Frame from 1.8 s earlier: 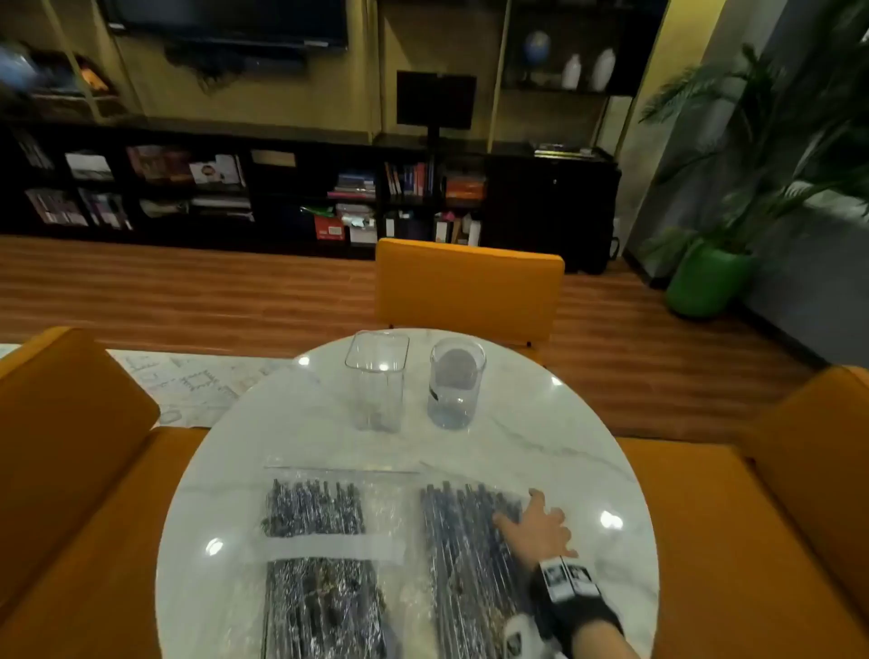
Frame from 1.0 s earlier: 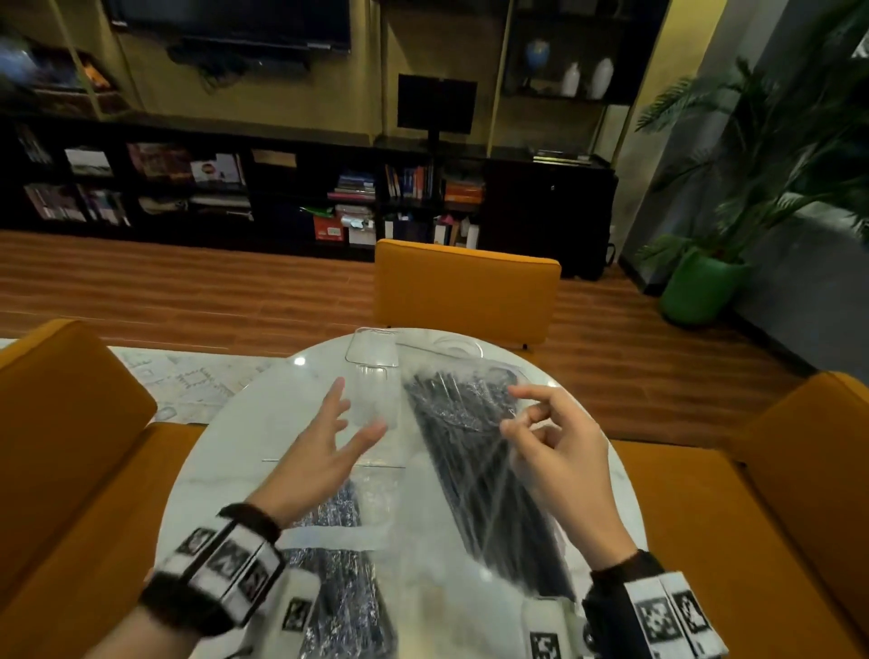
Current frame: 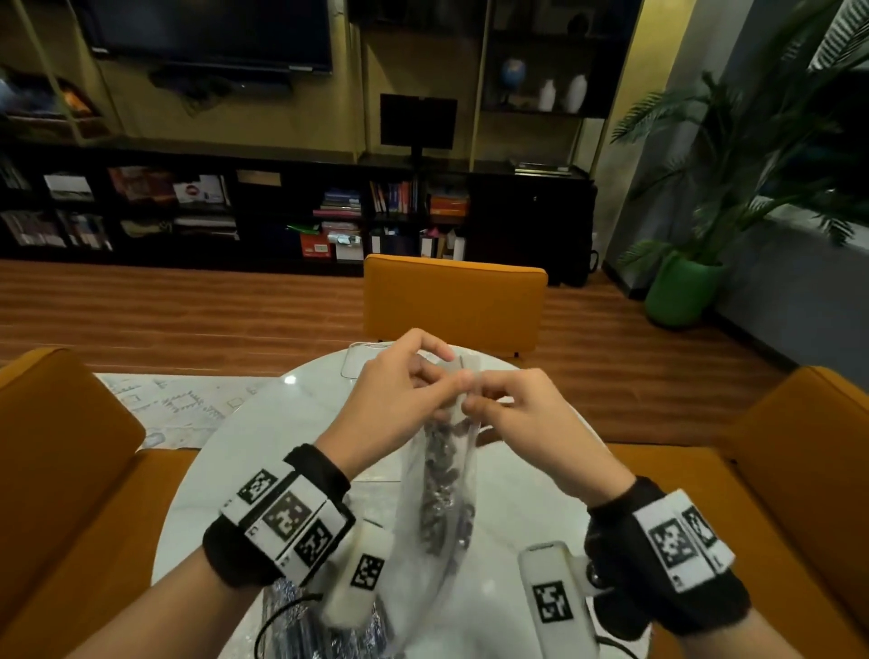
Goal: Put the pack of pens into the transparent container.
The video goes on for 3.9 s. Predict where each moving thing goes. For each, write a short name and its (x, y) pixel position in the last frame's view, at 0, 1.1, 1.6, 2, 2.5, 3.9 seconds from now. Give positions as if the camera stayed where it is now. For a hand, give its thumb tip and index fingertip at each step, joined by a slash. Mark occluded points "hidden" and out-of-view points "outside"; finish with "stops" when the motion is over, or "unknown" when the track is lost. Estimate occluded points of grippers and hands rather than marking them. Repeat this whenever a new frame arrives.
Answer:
clear zip bag: (437, 496) (465, 495) (461, 487) (481, 471) (489, 464) (486, 532)
bundle of wrapped grey pens: (443, 489) (469, 502) (461, 473) (483, 465) (482, 463) (487, 515)
left hand: (471, 373)/(453, 360) (465, 386)/(463, 383) (465, 432)/(486, 399) (439, 461)/(465, 404) (417, 462)/(456, 382) (467, 578)/(441, 444)
right hand: (465, 395)/(449, 406) (497, 385)/(498, 397) (492, 408)/(485, 399) (520, 454)/(516, 434) (595, 442)/(573, 445) (544, 460)/(530, 456)

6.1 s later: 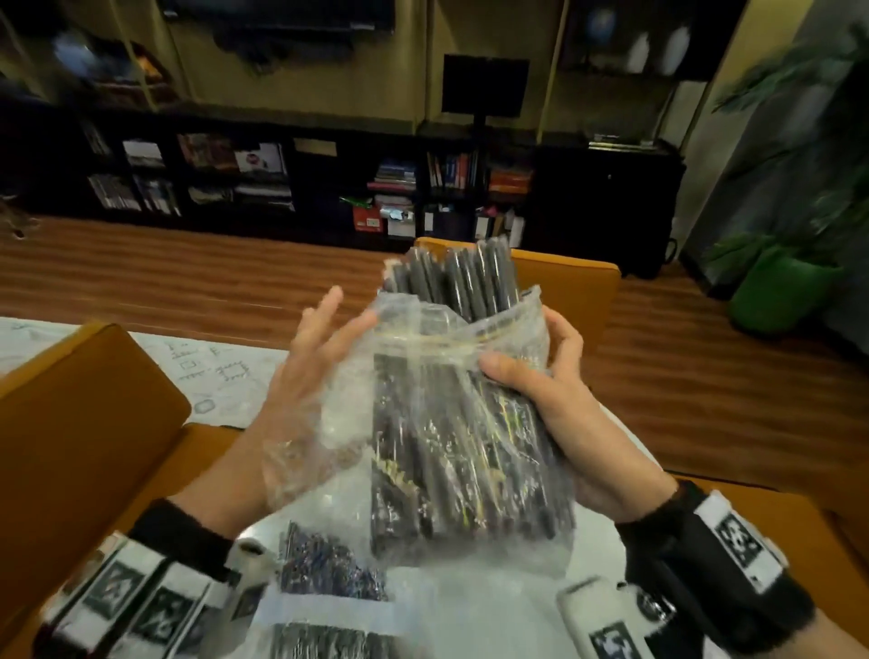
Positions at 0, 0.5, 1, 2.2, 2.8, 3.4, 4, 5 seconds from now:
clear zip bag: (441, 428) (325, 234) (389, 272) (409, 242) (391, 280) (408, 295) (401, 298) (408, 273)
bundle of wrapped grey pens: (462, 408) (347, 232) (396, 285) (421, 262) (398, 313) (415, 320) (407, 329) (428, 340)
left hand: (370, 345)/(350, 263) (360, 319)/(361, 272) (399, 309)/(403, 283) (400, 246)/(412, 237) (389, 293)/(395, 281) (403, 312)/(398, 289) (390, 319)/(387, 294) (407, 295)/(396, 292)
right hand: (481, 368)/(526, 300) (424, 296)/(410, 267) (405, 330)/(408, 283) (412, 282)/(417, 249) (402, 315)/(408, 284) (414, 312)/(422, 289) (415, 320)/(421, 289) (429, 271)/(446, 260)

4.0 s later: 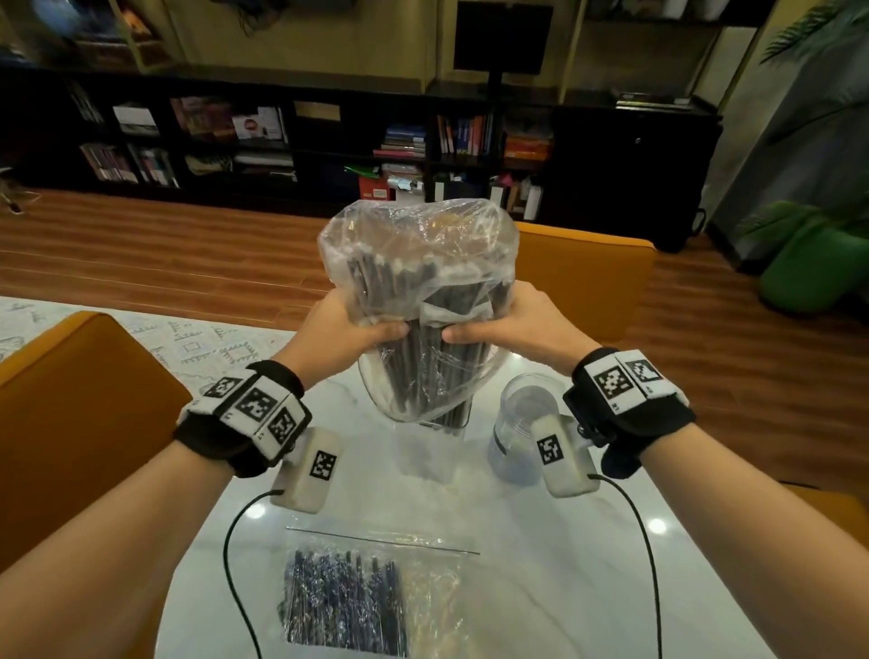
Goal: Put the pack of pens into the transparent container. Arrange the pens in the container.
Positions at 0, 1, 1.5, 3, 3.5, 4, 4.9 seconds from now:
clear zip bag: (424, 302) (434, 273) (445, 261) (444, 292) (531, 195) (549, 433) outside
bundle of wrapped grey pens: (428, 333) (454, 349) (450, 389) (448, 403) (448, 403) (448, 403) hidden
left hand: (409, 328)/(406, 296) (432, 302)/(418, 297) (425, 273)/(422, 273) (417, 282)/(413, 274) (433, 230)/(406, 205) unknown
right hand: (443, 332)/(448, 289) (462, 271)/(482, 254) (495, 251)/(491, 255) (506, 277)/(500, 287) (635, 190)/(618, 193) unknown

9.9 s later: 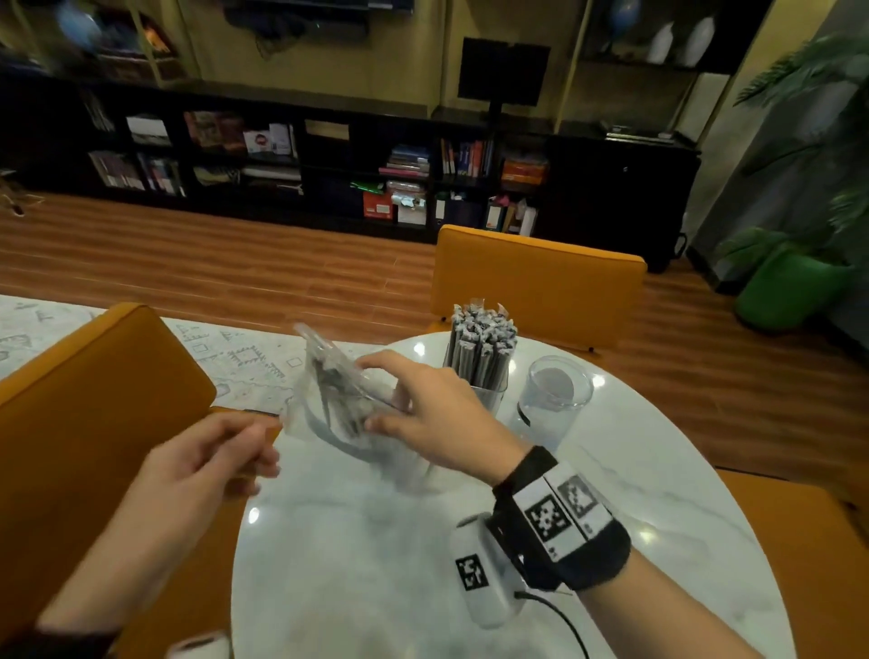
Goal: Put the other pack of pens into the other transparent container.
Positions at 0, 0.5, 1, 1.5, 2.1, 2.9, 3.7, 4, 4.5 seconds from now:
clear zip bag with white strip: hidden (362, 449) (355, 482) (379, 478) (392, 453) (391, 430) (393, 451) (389, 461) (391, 515)
bundle of wrapped black pens: hidden (360, 470) (357, 482) (376, 484) (390, 467) (378, 471) (395, 465) (385, 471) (387, 500)

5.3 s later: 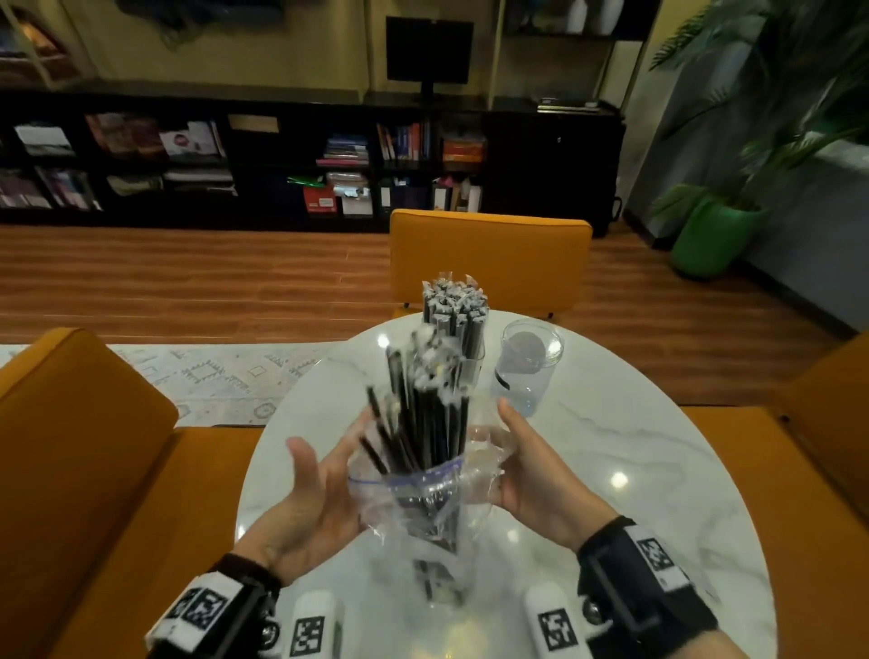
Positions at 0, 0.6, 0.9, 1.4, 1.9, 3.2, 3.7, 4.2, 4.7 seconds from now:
clear zip bag with white strip: (428, 503) (615, 425) (675, 370) (585, 219) (547, 241) (565, 255) (569, 253) (571, 251) (566, 264)
bundle of wrapped black pens: (426, 455) (603, 399) (681, 369) (576, 206) (545, 241) (566, 272) (570, 272) (572, 270) (566, 281)
left hand: (333, 446)/(391, 414) (571, 345)/(522, 319) (664, 398)/(651, 290) (618, 270)/(591, 232) (582, 274)/(566, 260) (565, 258)/(565, 240) (569, 261)/(559, 237) (563, 249)/(557, 218) (587, 305)/(543, 247)
right hand: (496, 402)/(455, 442) (587, 424)/(580, 364) (659, 344)/(667, 304) (670, 241)/(638, 175) (563, 282)/(553, 247) (567, 235)/(554, 213) (572, 227)/(567, 214) (576, 215)/(571, 208) (566, 223)/(559, 217)

